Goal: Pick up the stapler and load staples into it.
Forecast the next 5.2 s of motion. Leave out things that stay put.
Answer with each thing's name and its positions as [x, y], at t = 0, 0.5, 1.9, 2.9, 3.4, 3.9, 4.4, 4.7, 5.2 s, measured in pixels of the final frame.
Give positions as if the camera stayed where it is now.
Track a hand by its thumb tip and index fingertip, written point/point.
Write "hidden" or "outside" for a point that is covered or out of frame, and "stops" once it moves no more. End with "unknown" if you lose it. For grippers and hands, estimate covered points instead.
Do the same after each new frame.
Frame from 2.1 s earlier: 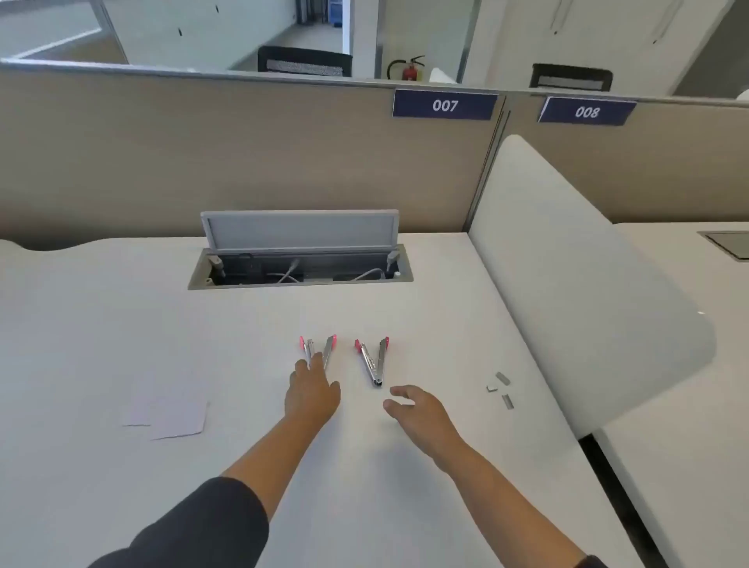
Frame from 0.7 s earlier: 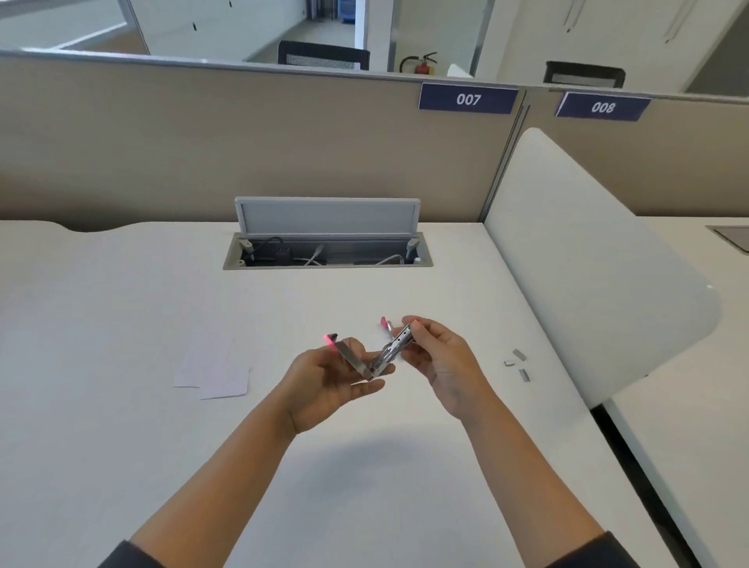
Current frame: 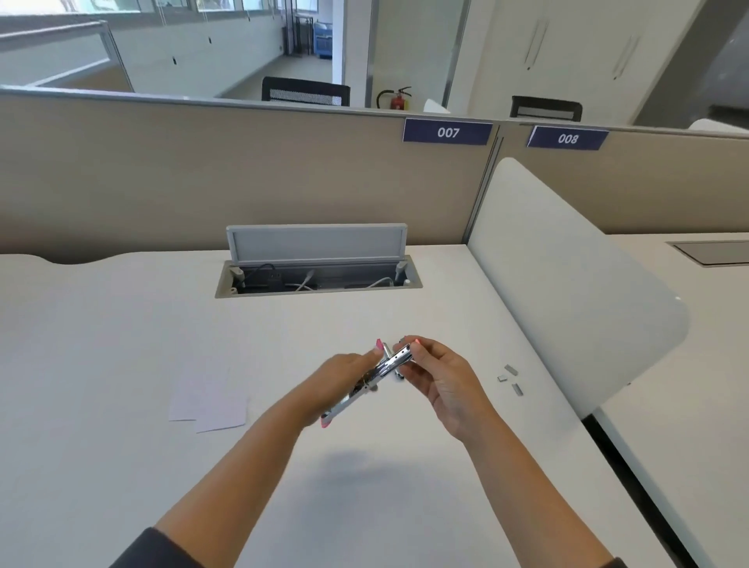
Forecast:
silver stapler with bright pink tips: [367, 382] [377, 388] [388, 414] [396, 420] [374, 416] [353, 423] [346, 421] stops
strip of metal staples: [517, 390] [517, 390] [517, 390] [519, 387] [428, 377] [383, 409] hidden hidden hidden
left hand: [381, 347]/[382, 384] [406, 347]/[389, 384] [399, 393]/[413, 408] [407, 399]/[418, 414] [386, 397]/[396, 413] [370, 401]/[384, 424] [362, 400]/[374, 423] stops
right hand: [410, 345]/[401, 341] [414, 341]/[401, 340] [437, 382]/[430, 382] [522, 385]/[520, 381] [430, 377]/[431, 374] [388, 410]/[384, 403] [379, 409]/[373, 403] stops

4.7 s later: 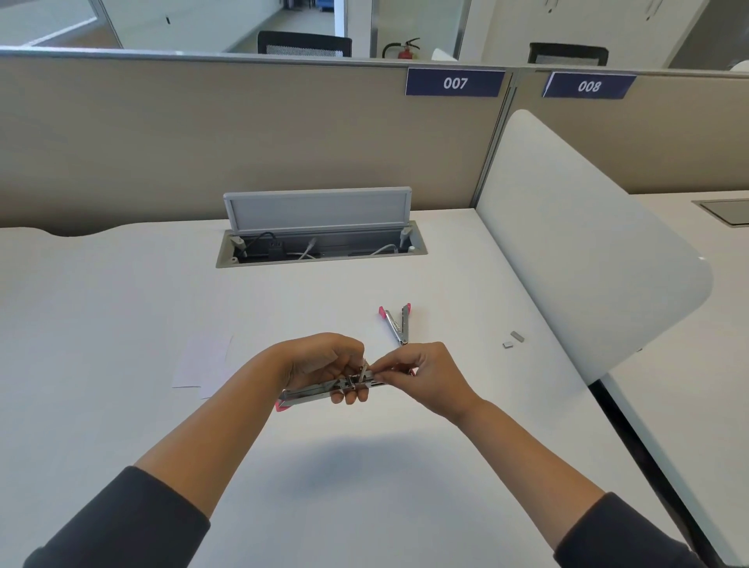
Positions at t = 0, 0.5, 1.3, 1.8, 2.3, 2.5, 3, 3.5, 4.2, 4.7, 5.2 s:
silver stapler with bright pink tips: [344, 385] [345, 384] [343, 381] [337, 372] [331, 367] [339, 367] [339, 374] [383, 358] [408, 366] [404, 361] [353, 356]
left hand: [361, 366]/[372, 389] [361, 367]/[371, 388] [365, 363]/[371, 381] [356, 360]/[350, 375] [351, 357]/[348, 377] [356, 359]/[350, 377] [362, 360]/[355, 379] [354, 333]/[392, 357] [375, 364]/[384, 387] [391, 395]/[398, 390] [364, 392]/[364, 384]
right hand: [378, 374]/[371, 370] [377, 374]/[370, 370] [370, 375]/[358, 369] [376, 397]/[370, 378] [380, 373]/[376, 355] [382, 365]/[378, 348] [385, 364]/[379, 343] [428, 322]/[371, 324] [424, 324]/[408, 342] [413, 321]/[398, 341] [337, 362]/[336, 369]

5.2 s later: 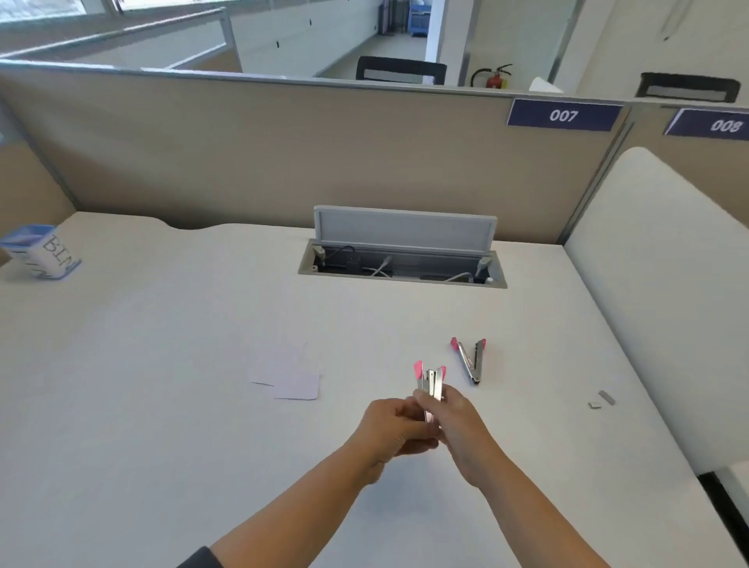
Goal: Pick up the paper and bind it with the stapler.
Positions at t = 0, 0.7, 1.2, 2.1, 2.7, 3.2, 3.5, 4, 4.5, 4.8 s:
silver stapler with bright pink tips: [431, 389] [390, 403] [383, 394] [386, 381] [406, 378] [427, 385] [426, 379] [371, 384] [349, 378] [357, 375]
small white paper slip: [297, 385] [300, 383] [301, 373] [316, 373] [349, 376] [374, 378] [373, 380] [315, 376] [291, 364] [290, 350]
left hand: [440, 430]/[440, 421] [305, 388]/[290, 364] [299, 375]/[295, 379] [326, 365]/[322, 371] [358, 375]/[358, 374] [367, 372]/[368, 383] [371, 389]/[352, 356] [346, 398]/[323, 351] [317, 380]/[313, 343] [314, 370]/[319, 362]
right hand: [414, 392]/[411, 399] [367, 394]/[374, 397] [359, 392]/[366, 384] [351, 375]/[358, 377] [373, 375]/[378, 379] [386, 380]/[396, 377] [385, 379]/[397, 374] [332, 384]/[351, 383] [313, 369]/[330, 375] [323, 363]/[338, 367]

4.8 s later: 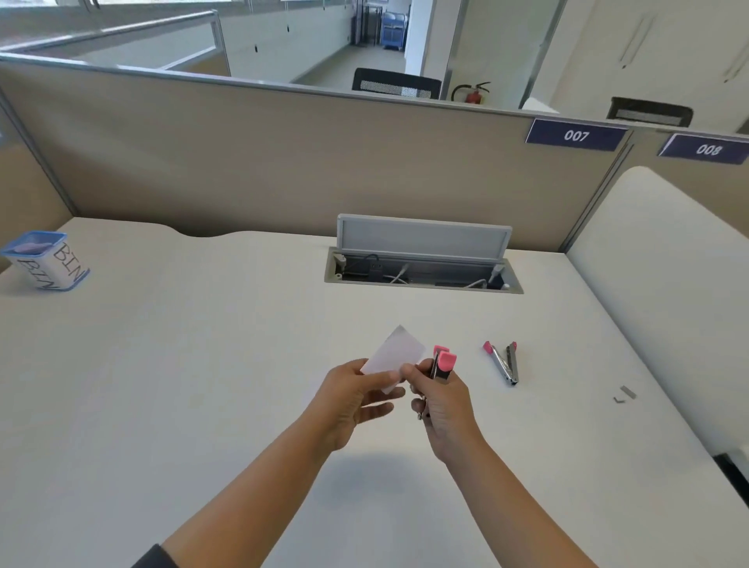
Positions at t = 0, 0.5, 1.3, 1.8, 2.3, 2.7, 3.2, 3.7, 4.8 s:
silver stapler with bright pink tips: [439, 379] [454, 362] [489, 374] [487, 398] [465, 398] [445, 399] [434, 391] [434, 392] [425, 401]
small white paper slip: [393, 357] [388, 330] [400, 342] [404, 351] [405, 362] [404, 363] [400, 367] [405, 366] [392, 348]
left hand: [397, 377]/[394, 369] [383, 336]/[382, 322] [395, 339]/[397, 340] [403, 356]/[397, 338] [394, 379]/[392, 341] [381, 367]/[397, 353] [380, 367]/[400, 347] [383, 366]/[403, 348] [372, 354]/[378, 341]
right hand: [401, 370]/[419, 372] [426, 368]/[436, 341] [464, 355]/[481, 343] [467, 360]/[453, 359] [452, 362]/[429, 376] [419, 361]/[411, 380] [413, 350]/[406, 374] [412, 354]/[410, 374] [409, 358]/[397, 381]

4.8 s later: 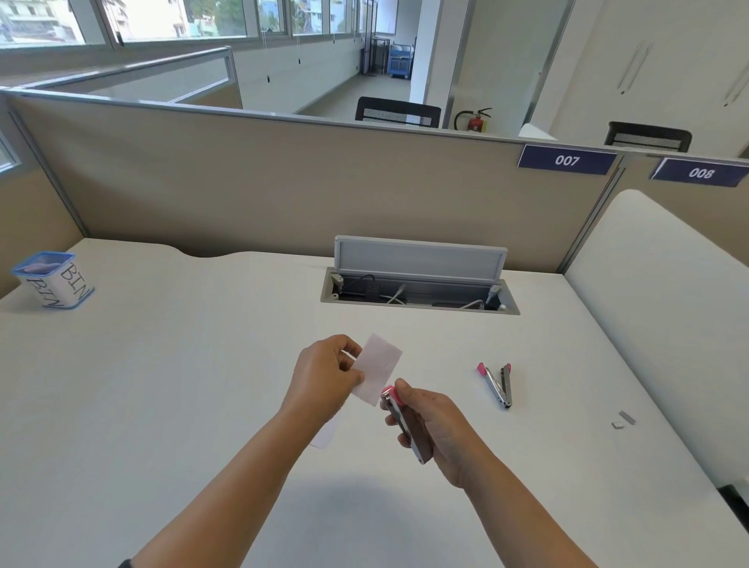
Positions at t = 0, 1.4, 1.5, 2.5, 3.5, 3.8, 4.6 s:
silver stapler with bright pink tips: [406, 424] [450, 403] [458, 389] [462, 367] [451, 373] [447, 393] [453, 398]
small white paper slip: [376, 369] [386, 370] [390, 371] [399, 360] [394, 364] [383, 368] [389, 388]
left hand: [356, 375]/[362, 362] [367, 379]/[368, 369] [371, 380]/[377, 373] [388, 351]/[396, 346] [372, 353]/[382, 351] [366, 371]/[365, 376] [368, 402]/[374, 395]
right hand: [391, 379]/[379, 403] [419, 386]/[425, 372] [417, 385]/[432, 353] [422, 351]/[425, 340] [421, 347]/[422, 342] [426, 356]/[426, 361] [452, 408]/[459, 409]

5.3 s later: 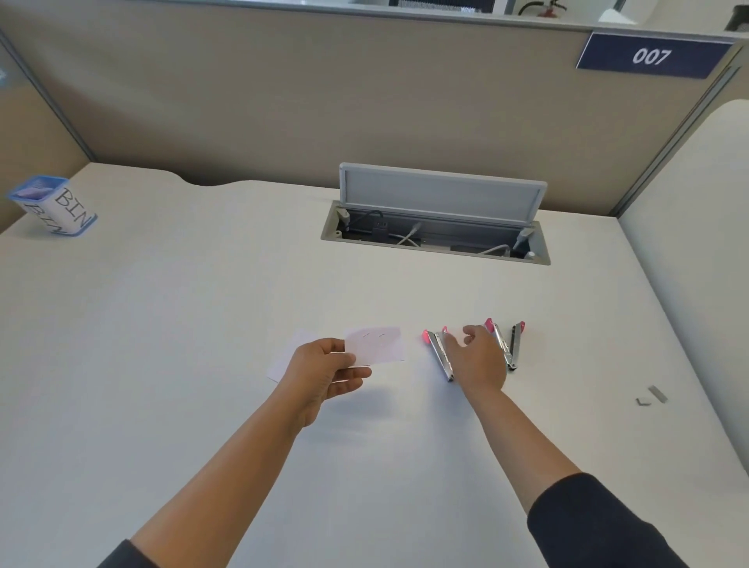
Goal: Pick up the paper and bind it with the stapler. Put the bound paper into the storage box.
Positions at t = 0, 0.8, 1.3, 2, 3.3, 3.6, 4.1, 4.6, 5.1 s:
small white paper slip: [373, 345] [250, 335] outside outside [1, 171] outside outside hidden hidden
left hand: [351, 361]/[358, 354] [265, 346]/[262, 350] outside outside [8, 180]/[26, 173] [24, 185]/[47, 178] [123, 254]/[144, 244] [313, 326]/[328, 314] [410, 350]/[418, 339]
right hand: [449, 328]/[465, 330] [323, 330]/[319, 328] [145, 282]/[144, 277] [142, 228]/[140, 223] [146, 225]/[141, 219] [134, 219]/[128, 212] [205, 255]/[201, 249] [396, 320]/[392, 315] [494, 345]/[490, 344]

